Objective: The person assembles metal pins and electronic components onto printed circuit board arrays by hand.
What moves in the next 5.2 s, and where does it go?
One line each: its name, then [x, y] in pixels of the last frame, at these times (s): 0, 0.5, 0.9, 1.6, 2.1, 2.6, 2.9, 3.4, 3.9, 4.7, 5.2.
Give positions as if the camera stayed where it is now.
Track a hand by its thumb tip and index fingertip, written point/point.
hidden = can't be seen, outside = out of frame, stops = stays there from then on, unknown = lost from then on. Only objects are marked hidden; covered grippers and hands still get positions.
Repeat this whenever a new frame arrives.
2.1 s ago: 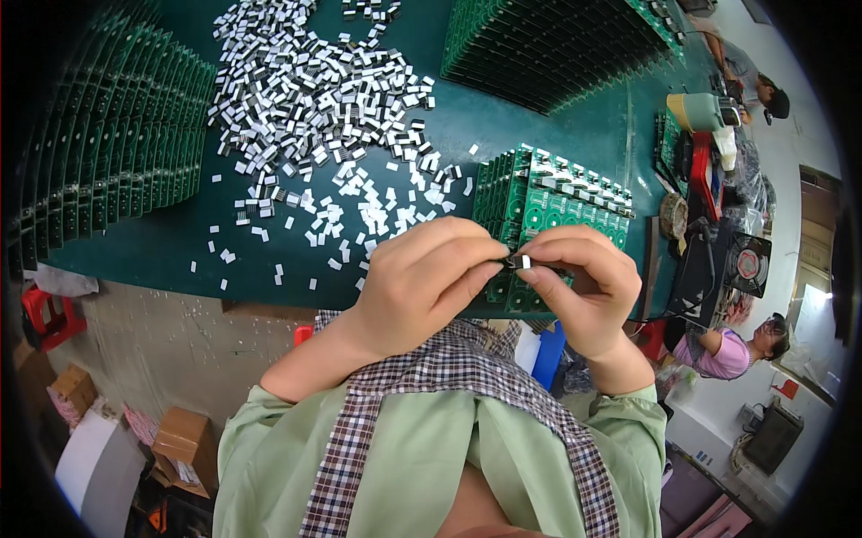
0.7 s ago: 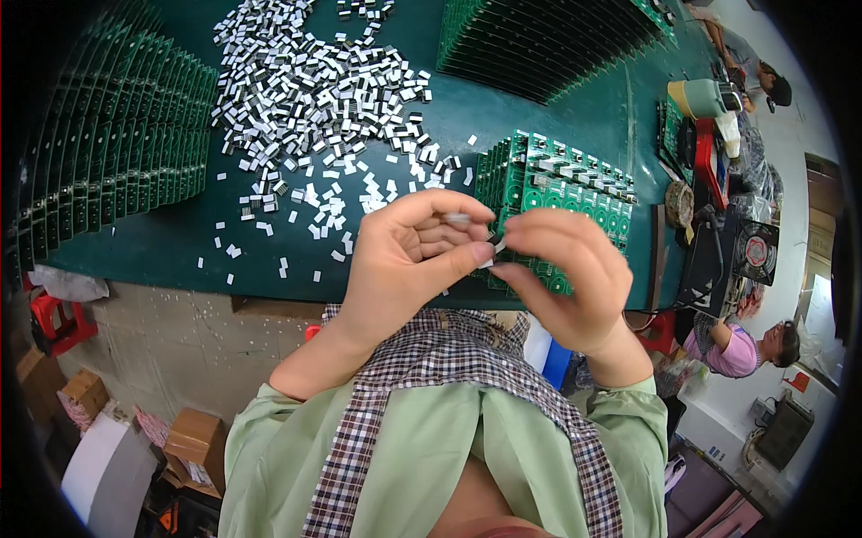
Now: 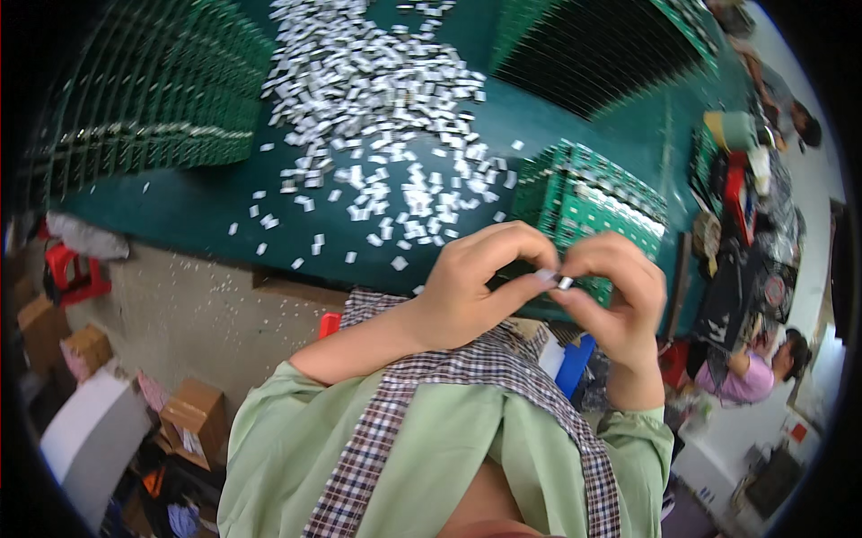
small black and white component: [562, 281] [553, 264] [553, 271] [554, 284] [596, 200] [596, 198] [594, 196] hidden hidden hidden hidden
small black and white component: hidden hidden hidden hidden hidden [461, 211] [517, 243] [537, 269] [554, 284] [570, 306] [549, 278]
left hand: [544, 281]/[550, 265] [531, 267]/[538, 241] [535, 273]/[533, 258] [531, 283]/[532, 273] [357, 180]/[357, 165] [454, 217]/[463, 181] [504, 249]/[518, 207] [526, 268]/[542, 238] [535, 287]/[541, 275] [547, 299]/[547, 290] [530, 279]/[530, 266]
right hand: [554, 290]/[567, 265] [549, 276]/[563, 254] [550, 279]/[567, 260] [560, 282]/[575, 267] [606, 208]/[611, 196] [603, 209]/[608, 196] [590, 232]/[602, 205] [542, 279]/[556, 260] [538, 293]/[567, 267] [543, 309]/[561, 286] [546, 283]/[560, 268]

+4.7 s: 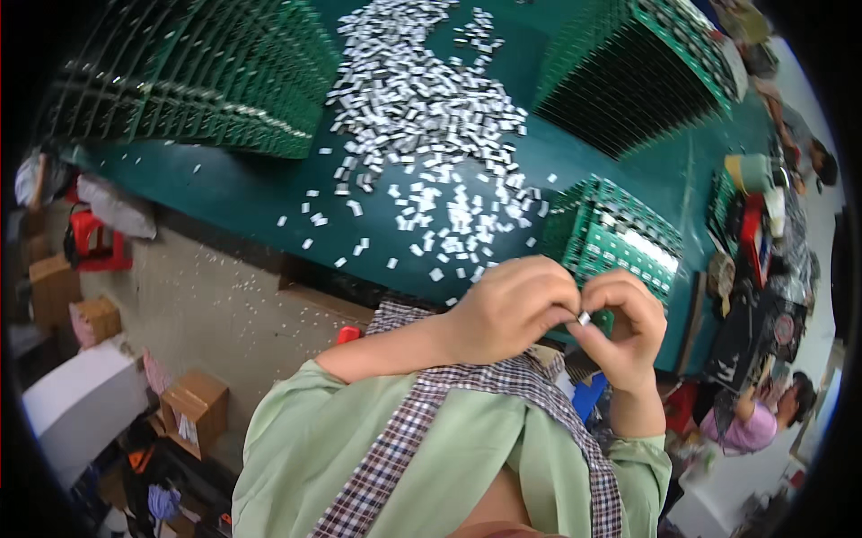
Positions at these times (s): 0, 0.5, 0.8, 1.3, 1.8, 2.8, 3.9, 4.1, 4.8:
small black and white component: [583, 319] [565, 292] [566, 293] [594, 269] [583, 279] [631, 243] [622, 228] [621, 226] hidden
small black and white component: hidden hidden hidden hidden hidden hidden [490, 237] [530, 266] [568, 309]
left hand: [562, 312]/[562, 302] [548, 293]/[548, 280] [546, 292]/[549, 278] [521, 277]/[525, 271] [552, 280]/[567, 255] [479, 241]/[480, 193] [480, 236]/[487, 221] [517, 260]/[525, 248] [551, 303]/[555, 292]
right hand: [558, 322]/[576, 300] [561, 298]/[575, 283] [561, 301]/[575, 283] [592, 275]/[603, 260] [582, 286]/[594, 272] [628, 254]/[637, 242] [635, 246]/[632, 227] [633, 246]/[631, 227] [557, 316]/[576, 295]

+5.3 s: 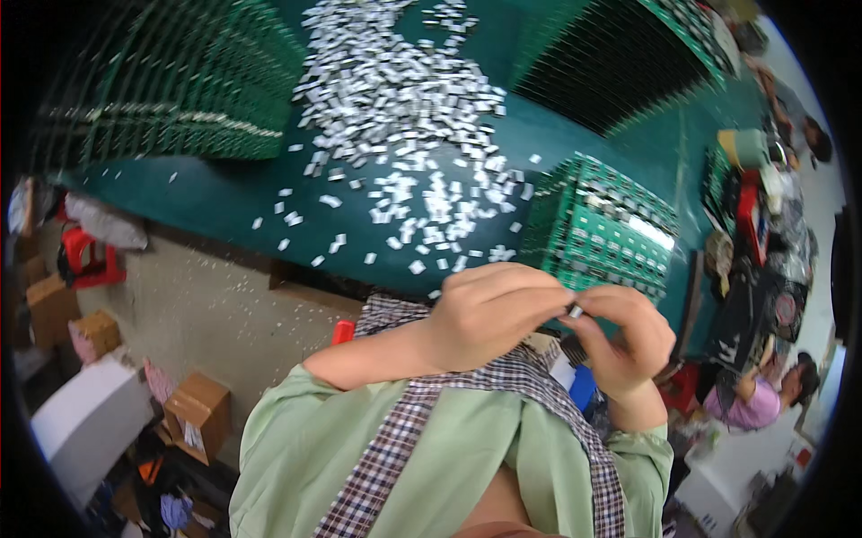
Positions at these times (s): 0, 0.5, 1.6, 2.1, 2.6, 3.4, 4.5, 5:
small black and white component: [574, 311] [562, 307] [560, 307] [560, 306] [563, 330] [562, 328] [638, 224] hidden
left hand: [546, 306]/[560, 290] [544, 304]/[551, 293] [539, 309]/[551, 298] [537, 306]/[549, 295] [547, 325]/[558, 315] [529, 315]/[542, 305] [442, 186]/[447, 169] [429, 189]/[438, 169]
right hand: [562, 312]/[583, 300] [559, 310]/[574, 294] [573, 327]/[576, 304] [572, 326]/[575, 304] [558, 328]/[572, 314] [582, 332]/[586, 312] [643, 233]/[648, 222] [646, 253]/[660, 228]

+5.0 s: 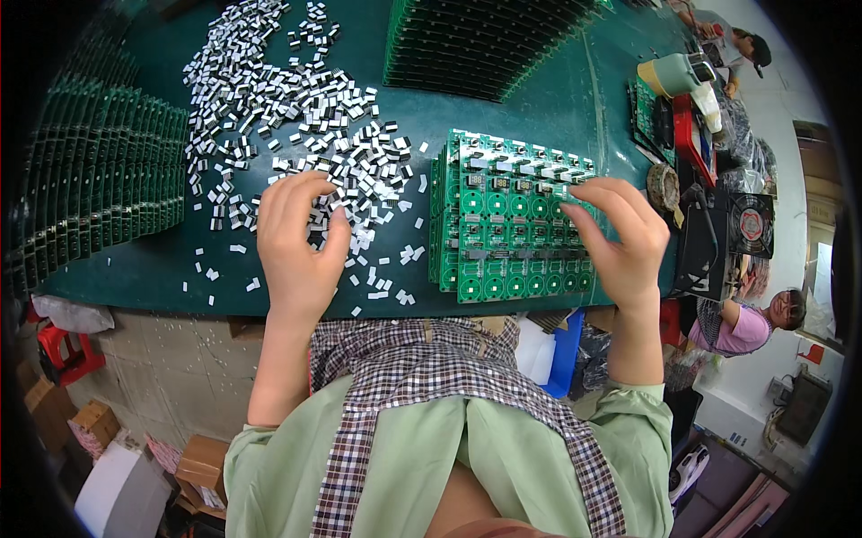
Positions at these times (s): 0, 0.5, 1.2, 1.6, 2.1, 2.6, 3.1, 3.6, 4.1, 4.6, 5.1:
small black and white component: hidden [358, 220] [454, 265] [471, 311] [484, 338] [493, 331] [555, 188] [557, 187] hidden hidden hidden
small black and white component: hidden hidden hidden hidden hidden hidden hidden [330, 232] [443, 297] [479, 318] [482, 332]
left hand: [325, 210]/[328, 189] [350, 231]/[361, 208] [389, 253]/[393, 221] [462, 312]/[454, 300] [475, 340]/[466, 328] [470, 333]/[477, 322] [317, 232]/[308, 217] [315, 240]/[318, 222] [425, 297]/[435, 272] [461, 327]/[462, 305] [465, 331]/[468, 319]
right hand: [571, 216]/[581, 186] [541, 277]/[571, 208] [454, 279]/[457, 250] [476, 312]/[472, 293] [468, 337]/[480, 316] [492, 332]/[499, 324] [569, 197]/[573, 187] [569, 195]/[571, 187] [530, 275]/[530, 254] [479, 323]/[484, 307] [478, 337]/[488, 317]

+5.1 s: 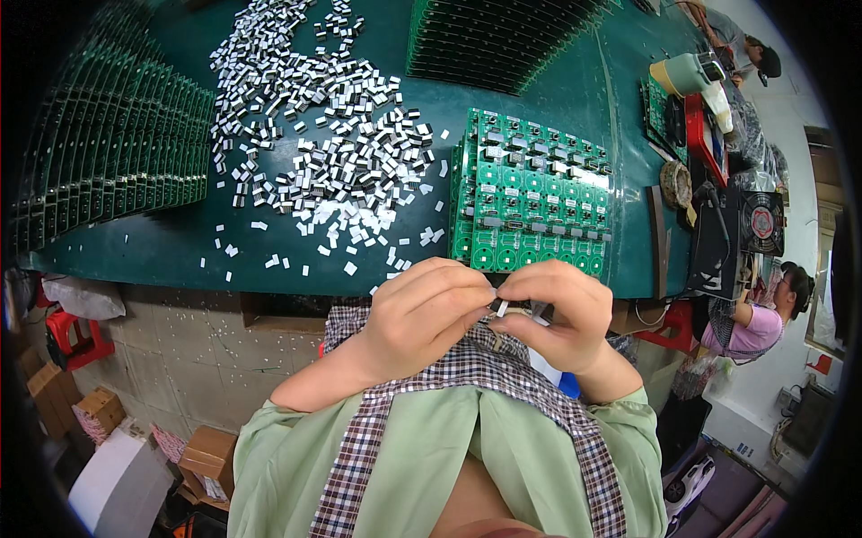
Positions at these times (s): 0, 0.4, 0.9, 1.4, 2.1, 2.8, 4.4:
small black and white component: [500, 307] [503, 301] [515, 316] [597, 191] [590, 175] hidden hidden
small black and white component: hidden hidden hidden hidden [398, 201] [491, 285] [596, 222]
left hand: [482, 307]/[486, 292] [489, 302]/[484, 291] [493, 318]/[497, 303] [413, 237]/[419, 219] [391, 212]/[393, 194] [473, 284]/[475, 259] [414, 244]/[419, 232]
right hand: [496, 312]/[505, 291] [490, 316]/[506, 288] [505, 323]/[519, 304] [589, 208]/[598, 194] [597, 184]/[601, 175] [532, 282]/[536, 257] [579, 237]/[591, 224]

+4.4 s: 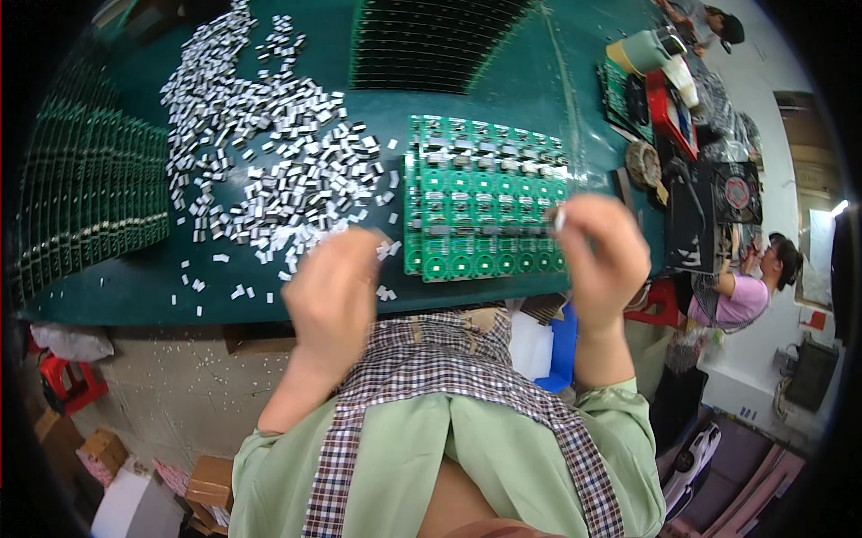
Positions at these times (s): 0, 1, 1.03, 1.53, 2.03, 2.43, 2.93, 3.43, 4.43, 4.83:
small black and white component: hidden [430, 298] [432, 299] [443, 309] [445, 329] [438, 313] [453, 244] [449, 244] hidden hidden
left hand: [371, 259]/[374, 247] [415, 306]/[424, 285] [417, 307]/[426, 287] [420, 307]/[417, 297] [434, 322]/[426, 316] [420, 313]/[422, 300] [317, 223]/[307, 194] [326, 221]/[319, 202] [421, 309]/[436, 291] [425, 316]/[428, 297]
right hand: [540, 234]/[550, 220] [442, 308]/[439, 270] [440, 310]/[438, 274] [440, 315]/[450, 294] [434, 336]/[438, 307] [437, 319]/[444, 302] [468, 255]/[462, 234] [475, 260]/[456, 235] [429, 318]/[438, 304] [440, 313]/[445, 299]

